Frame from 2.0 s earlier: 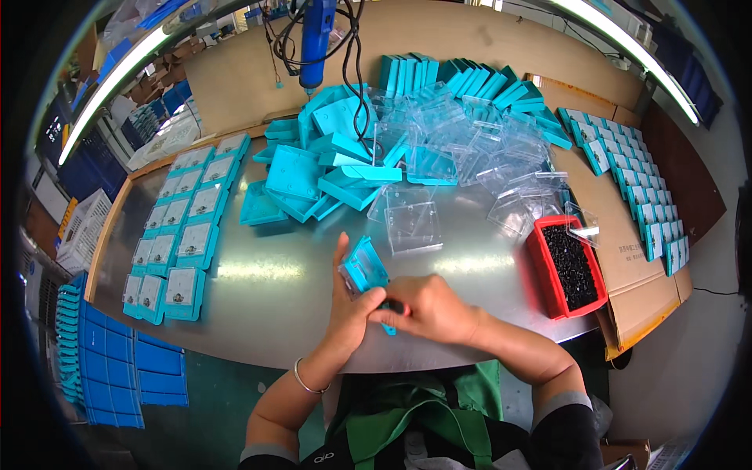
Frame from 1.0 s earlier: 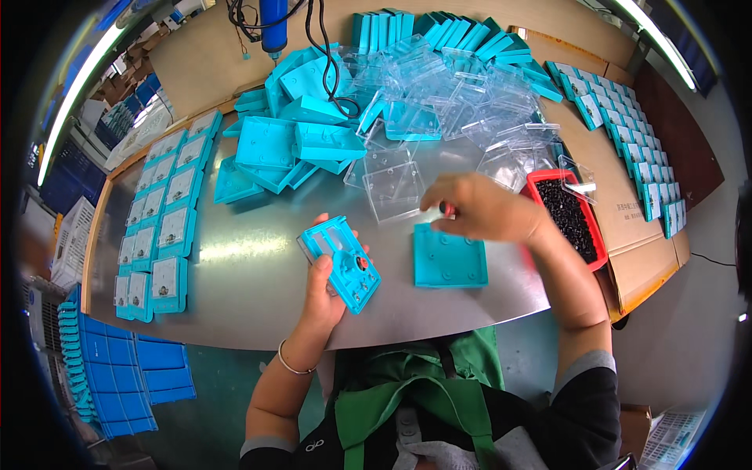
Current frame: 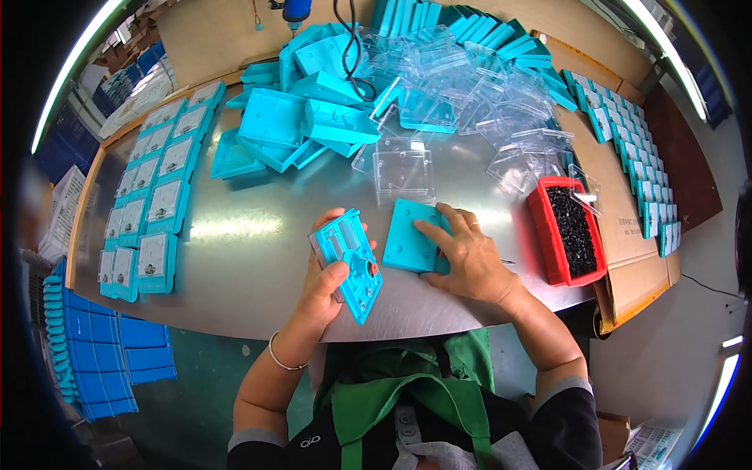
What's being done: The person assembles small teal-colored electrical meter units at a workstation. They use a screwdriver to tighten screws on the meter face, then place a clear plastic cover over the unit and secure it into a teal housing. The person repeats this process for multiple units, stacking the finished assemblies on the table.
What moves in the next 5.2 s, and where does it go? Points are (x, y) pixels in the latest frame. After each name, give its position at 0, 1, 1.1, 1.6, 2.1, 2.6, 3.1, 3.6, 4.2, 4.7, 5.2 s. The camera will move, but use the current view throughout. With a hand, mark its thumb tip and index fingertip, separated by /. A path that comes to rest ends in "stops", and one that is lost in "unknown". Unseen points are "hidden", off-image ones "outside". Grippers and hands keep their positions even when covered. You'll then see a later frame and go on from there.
teal meter with clear cover: (348, 264) (391, 282) (390, 270) (366, 264) (188, 127) (213, 117) hidden hidden (223, 108) stops
teal plastic housing: (417, 236) (414, 274) (410, 261) (379, 278) (203, 133) (227, 117) hidden hidden (227, 121) stops
red-handled screwdriver: (470, 251) (439, 304) (435, 297) (439, 255) (423, 266) (465, 267) (548, 242) (527, 254) (498, 270) (463, 260) (461, 264)
teal voltmeter with white dial: (651, 220) (651, 220) (651, 220) (651, 220) (651, 220) (651, 220) (651, 220) (648, 216) (435, 204) (402, 278) (422, 290)
left hand: (339, 266)/(340, 210) (424, 334)/(387, 237) (414, 316)/(385, 232) (392, 320)/(384, 282) (193, 158)/(192, 128) (219, 127)/(228, 95) (209, 129)/(212, 100) (212, 150)/(213, 148) (388, 218)/(414, 215) (397, 292)/(402, 275) (417, 307)/(417, 295)
right hand: (428, 275)/(428, 217) (411, 340)/(411, 253) (408, 327)/(406, 248) (409, 257)/(405, 247) (392, 261)/(378, 254) (444, 264)/(433, 254) (529, 236)/(523, 216) (626, 214)/(635, 222) (466, 276)/(452, 249) (488, 218)/(476, 221) (480, 217)/(468, 209)

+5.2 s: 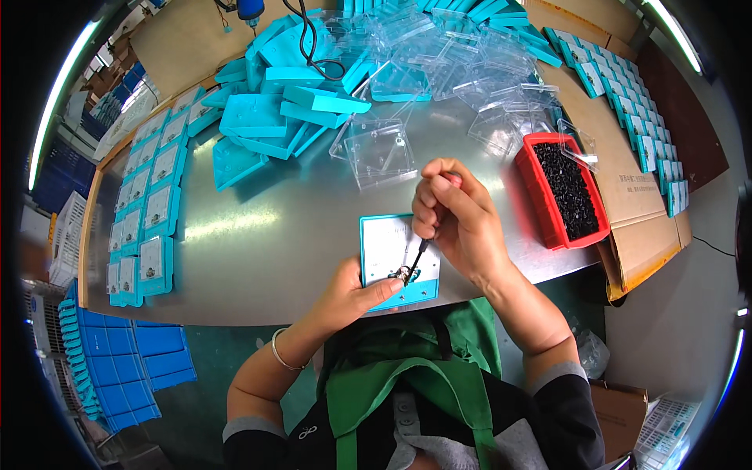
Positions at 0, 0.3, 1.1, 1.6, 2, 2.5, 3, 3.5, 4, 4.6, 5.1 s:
red-handled screwdriver: (432, 229) (444, 197) (461, 210) (477, 259) (470, 251) (462, 241) (458, 254) (453, 255) (444, 236) (456, 227) (482, 215)
teal voltmeter with white dial: (398, 261) (386, 263) (288, 239) (325, 213) (413, 208) (383, 191) (385, 198) (384, 199) (374, 195) (377, 197) (354, 208)
clear plastic cover: (382, 156) (382, 156) (410, 219) (423, 239) (430, 246) (424, 236) (422, 237) (422, 238) (415, 238) (413, 230) (413, 230)
small black adjustment screw: hidden hidden hidden hidden hidden hidden (432, 255) (431, 258) (424, 254) (419, 249) (415, 250)
left hand: (398, 280)/(401, 268) (368, 270)/(385, 262) (295, 256)/(300, 239) (323, 231)/(327, 211) (409, 220)/(409, 199) (375, 201)/(380, 184) (386, 207)/(391, 193) (387, 206)/(393, 194) (378, 202)/(382, 191) (379, 207)/(382, 193) (363, 232)/(363, 211)
right hand: (447, 177)/(435, 170) (423, 200)/(419, 185) (443, 216)/(428, 192) (472, 249)/(459, 225) (563, 206)/(565, 199) (462, 247)/(451, 238) (444, 258)/(438, 254) (442, 262)/(441, 257) (431, 260)/(439, 243) (435, 216)/(428, 206) (441, 223)/(439, 197)

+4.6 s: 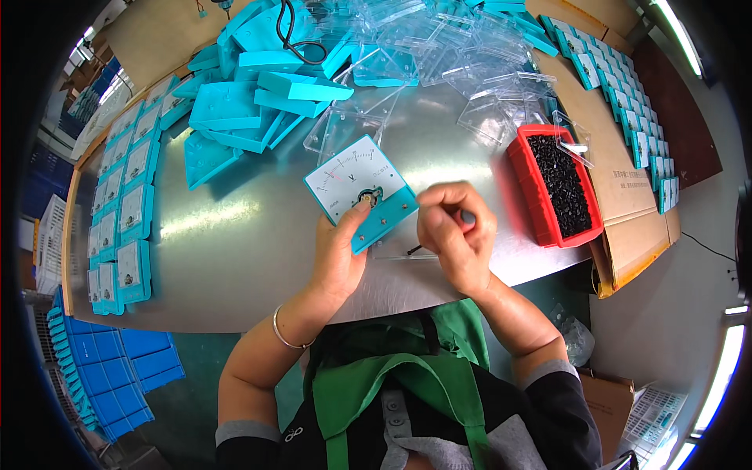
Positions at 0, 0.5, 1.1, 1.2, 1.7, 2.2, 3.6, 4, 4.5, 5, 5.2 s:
red-handled screwdriver: (449, 229) (478, 217) (455, 232) (449, 234) (442, 248) (460, 219) (450, 219) (466, 236) (455, 265) (344, 196) (344, 104)
teal voltmeter with white dial: (362, 194) (342, 208) (386, 239) (389, 242) (388, 251) (396, 233) (394, 234) (386, 248) (376, 241) (317, 206) (312, 201)
clear plastic cover: (403, 239) (403, 239) (394, 222) (392, 226) (387, 237) (393, 221) (389, 222) (384, 234) (374, 227) (295, 201) (290, 199)
small black adjustment screw: (409, 253) (404, 254) (388, 252) (388, 253) (388, 265) (401, 249) (399, 246) (386, 272) (375, 265) hidden hidden
left hand: (364, 203)/(366, 187) (346, 232)/(345, 207) (327, 223)/(372, 219) (330, 224)/(377, 223) (369, 259)/(387, 242) (390, 245)/(389, 221) (391, 246)/(393, 221) (370, 271)/(368, 221) (359, 263)/(361, 217) (305, 204)/(284, 155) (302, 207)/(284, 152)
right hand: (426, 216)/(418, 206) (433, 224)/(430, 195) (427, 268)/(417, 213) (423, 270)/(410, 218) (419, 282)/(401, 235) (460, 181)/(449, 168) (415, 203)/(412, 195) (445, 234)/(434, 228) (420, 244)/(413, 236) (325, 199)/(327, 170) (329, 108)/(337, 88)

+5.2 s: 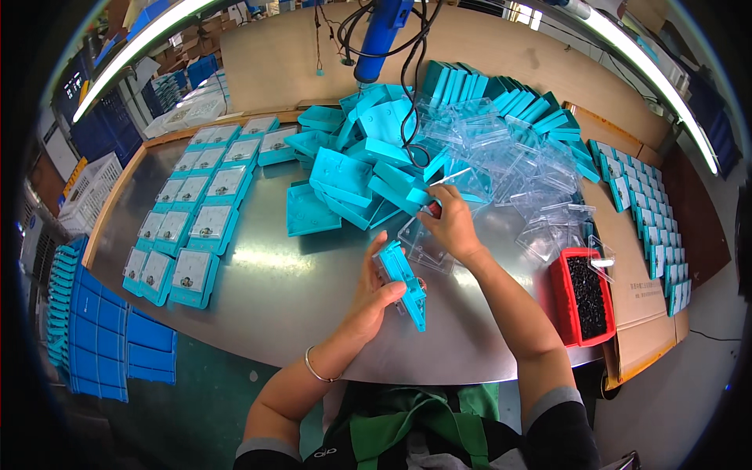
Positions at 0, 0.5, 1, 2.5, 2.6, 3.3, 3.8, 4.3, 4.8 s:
red-handled screwdriver: (434, 210) (509, 293) (490, 343) (474, 328) (470, 326) (493, 324) (507, 316) (488, 308) (562, 259)
teal voltmeter with white dial: (402, 283) (413, 303) (428, 327) (438, 313) (433, 310) (265, 182) (264, 172) (264, 186) (243, 167)
clear plastic cover: (388, 277) (396, 292) (412, 317) (439, 300) (434, 298) (267, 178) (267, 166) (266, 180) (244, 163)
teal plastic housing: (402, 188) (476, 315) (468, 310) (433, 337) (428, 335) (274, 194) (268, 186) (264, 205) (246, 182)
left hand: (399, 286)/(382, 236) (403, 302)/(403, 251) (431, 333)/(421, 274) (418, 340)/(439, 289) (410, 337)/(433, 291) (257, 199)/(267, 176) (266, 172)/(267, 153) (280, 161)/(276, 147) (238, 135)/(239, 122)
right hand: (421, 210)/(430, 195) (489, 307)/(493, 281) (482, 330)/(468, 286) (471, 283)/(452, 304) (465, 281)/(446, 304) (470, 317)/(457, 313) (488, 309)/(476, 307) (468, 300)/(461, 301) (542, 249)/(535, 246)

